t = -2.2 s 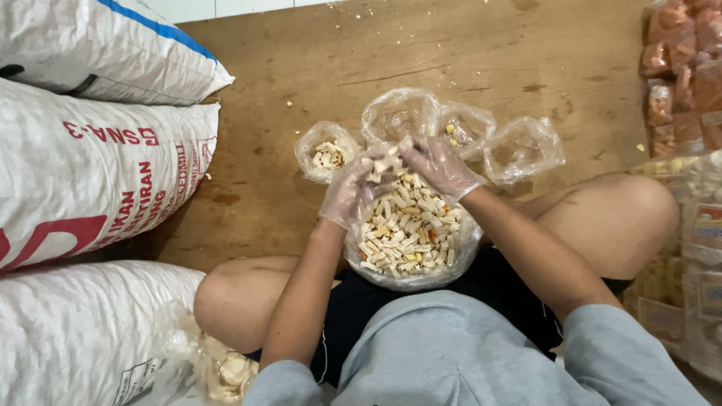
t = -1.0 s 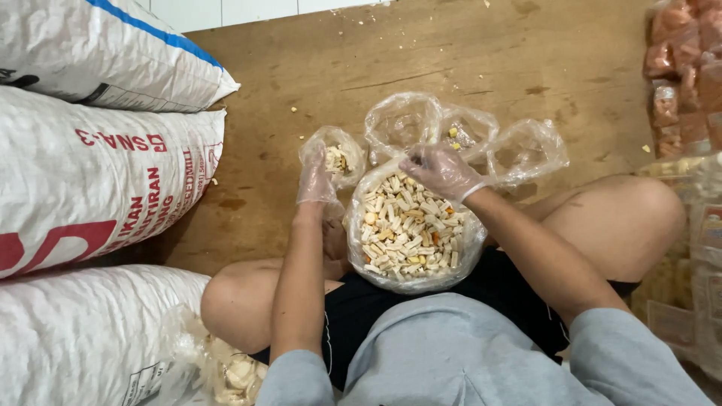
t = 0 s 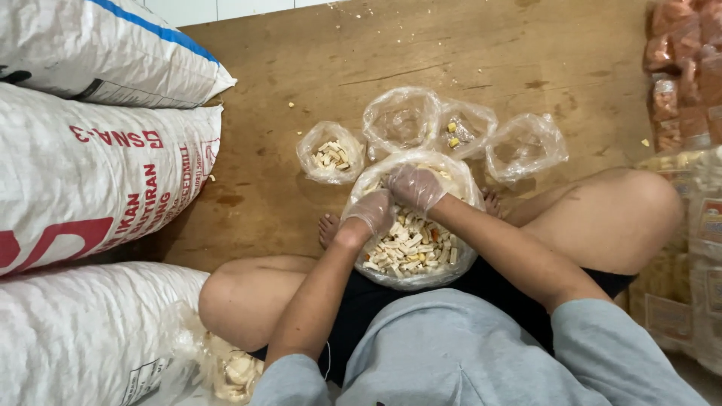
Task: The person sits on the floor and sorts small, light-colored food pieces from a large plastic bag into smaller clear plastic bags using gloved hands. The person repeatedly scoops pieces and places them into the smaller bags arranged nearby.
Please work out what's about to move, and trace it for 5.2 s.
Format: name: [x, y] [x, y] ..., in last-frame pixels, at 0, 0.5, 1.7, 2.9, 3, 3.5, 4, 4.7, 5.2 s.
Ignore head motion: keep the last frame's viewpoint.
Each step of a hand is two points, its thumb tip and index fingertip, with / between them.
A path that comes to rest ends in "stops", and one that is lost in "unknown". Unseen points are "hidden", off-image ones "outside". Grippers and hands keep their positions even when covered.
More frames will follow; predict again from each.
left hand: [393, 218]/[389, 216] [390, 211]/[389, 205] [330, 143]/[319, 146] [382, 209]/[382, 207] [383, 206]/[380, 205] [393, 222]/[383, 216] [390, 226]/[389, 223] [401, 224]/[391, 223] [404, 188]/[399, 192]
right hand: [384, 190]/[394, 188] [400, 184]/[405, 185] [396, 169]/[397, 159] [397, 184]/[394, 172] [396, 186]/[393, 172] [405, 213]/[412, 209] [407, 214]/[412, 202] [410, 208]/[420, 204] [395, 183]/[395, 172]

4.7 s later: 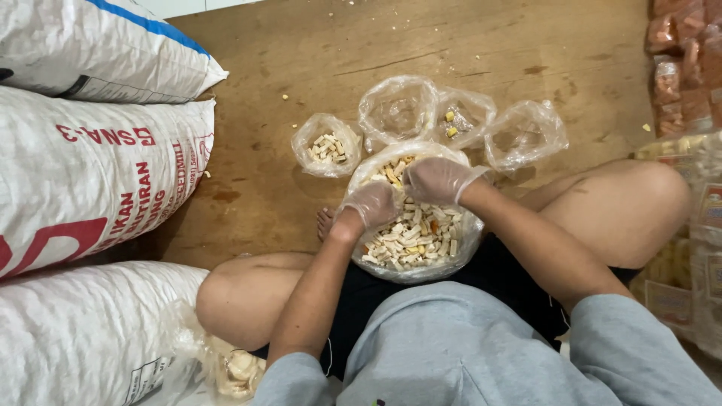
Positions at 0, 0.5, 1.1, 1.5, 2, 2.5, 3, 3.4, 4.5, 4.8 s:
small cream food piece: hidden [395, 166] [444, 101] hidden hidden hidden hidden hidden hidden hidden
left hand: [399, 216]/[389, 215] [401, 179]/[397, 183] [393, 167]/[385, 164] [399, 192]/[395, 192] [383, 206]/[380, 200] [401, 206]/[398, 201] [396, 207]/[395, 204] [390, 200]/[384, 201] [379, 159]/[381, 154] [399, 168]/[393, 167]
right hand: [408, 199]/[418, 195] [392, 175]/[391, 163] [438, 109]/[443, 98] [461, 107]/[456, 90] [406, 167]/[412, 171] [395, 165]/[406, 170] [396, 165]/[405, 167] [395, 174]/[403, 173] [402, 146]/[400, 126] [393, 144]/[388, 147]

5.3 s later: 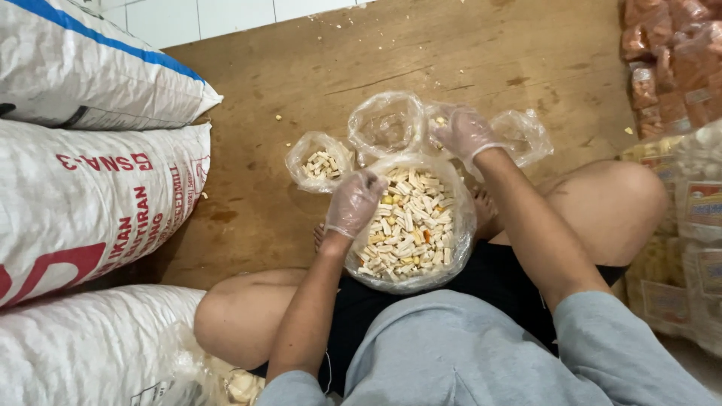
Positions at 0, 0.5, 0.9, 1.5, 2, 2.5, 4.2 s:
left hand: [387, 186]/[380, 184] [399, 209]/[398, 190] [383, 204]/[381, 201] [375, 216]/[374, 221] [376, 200]/[377, 206] [378, 201]/[376, 200] [376, 198]/[389, 194]
right hand: [430, 140]/[435, 120] [407, 194]/[413, 188] [409, 180]/[416, 189] [390, 197]/[396, 196] [398, 197]/[405, 199] [393, 200]/[403, 200] [414, 153]/[413, 154]

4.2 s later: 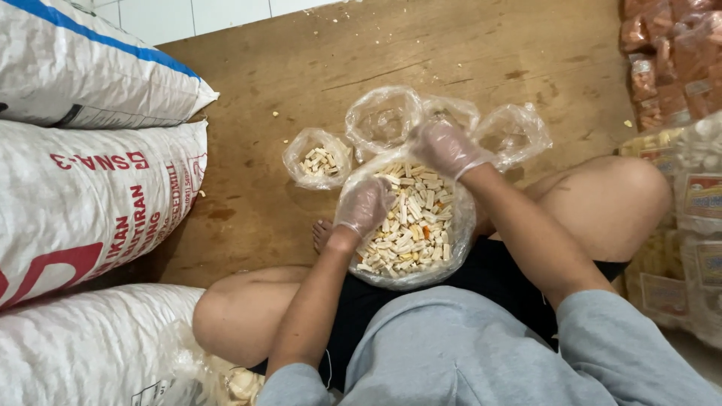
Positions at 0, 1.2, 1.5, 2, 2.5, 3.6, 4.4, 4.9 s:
pale food stick: hidden [368, 177] [326, 158] hidden hidden hidden hidden hidden
left hand: [374, 196]/[388, 191] [379, 187]/[374, 180] [341, 166]/[326, 151] [373, 201]/[373, 206] [371, 202]/[369, 200] [381, 179]/[377, 178] [383, 221]/[376, 221] [372, 210]/[374, 210]
right hand: [412, 150]/[411, 151] [404, 199]/[405, 186] [403, 193]/[409, 188] [405, 192]/[414, 191] [406, 194]/[412, 189] [381, 172]/[379, 160] [402, 209]/[405, 203] [386, 193]/[393, 188]

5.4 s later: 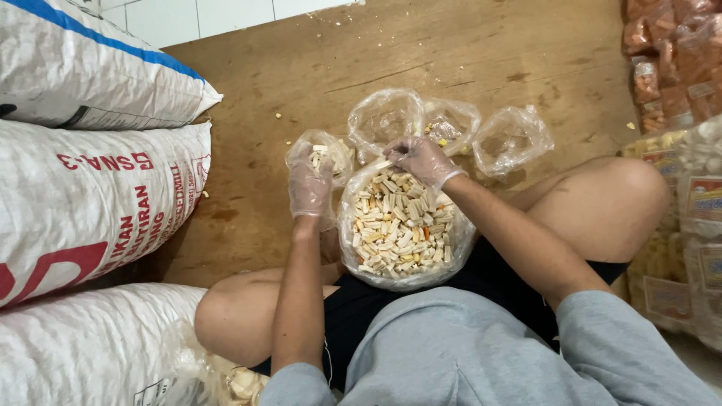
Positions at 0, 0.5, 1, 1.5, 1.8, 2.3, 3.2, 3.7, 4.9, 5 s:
pale food stick: [384, 165] [366, 164] hidden hidden hidden hidden hidden hidden hidden hidden
left hand: [334, 157]/[317, 141] [365, 171]/[368, 159] [379, 180]/[370, 179] [390, 180]/[393, 186] [371, 176]/[371, 175] [355, 189]/[358, 187] [393, 210]/[389, 213] [385, 215]/[384, 220] [331, 186]/[334, 194] [324, 182]/[326, 188]
right hand: [391, 159]/[386, 151] [375, 170]/[378, 160] [399, 229]/[403, 214] [380, 189]/[382, 176] [379, 171]/[375, 162] [406, 210]/[410, 198] [345, 170]/[350, 163] [387, 207]/[392, 198] [360, 182]/[356, 175] [343, 181]/[341, 175]

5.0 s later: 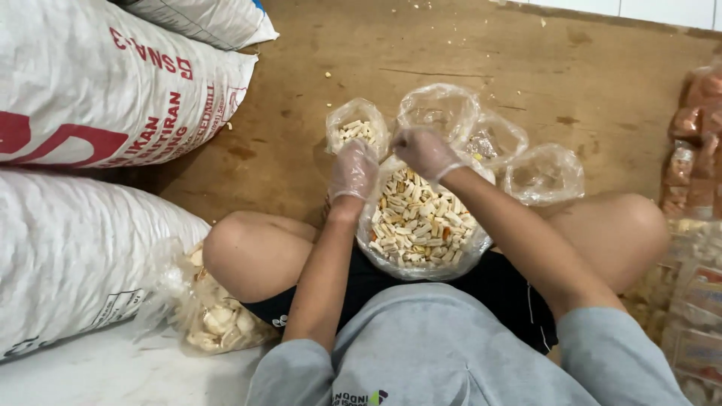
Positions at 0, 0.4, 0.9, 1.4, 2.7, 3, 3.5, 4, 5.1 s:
left hand: [373, 154]/[372, 160] [363, 158]/[358, 157] [404, 208]/[403, 210] [400, 209]/[397, 207] [416, 210]/[413, 212] [412, 207]/[411, 208] [407, 203]/[405, 209] [408, 195]/[402, 201] [380, 159]/[374, 169]
right hand: [393, 159]/[391, 153] [379, 134]/[374, 123] [408, 208]/[417, 196] [412, 201]/[426, 195] [431, 209]/[437, 200] [432, 205]/[434, 201] [414, 188]/[418, 181] [418, 177]/[420, 171] [402, 150]/[400, 135]

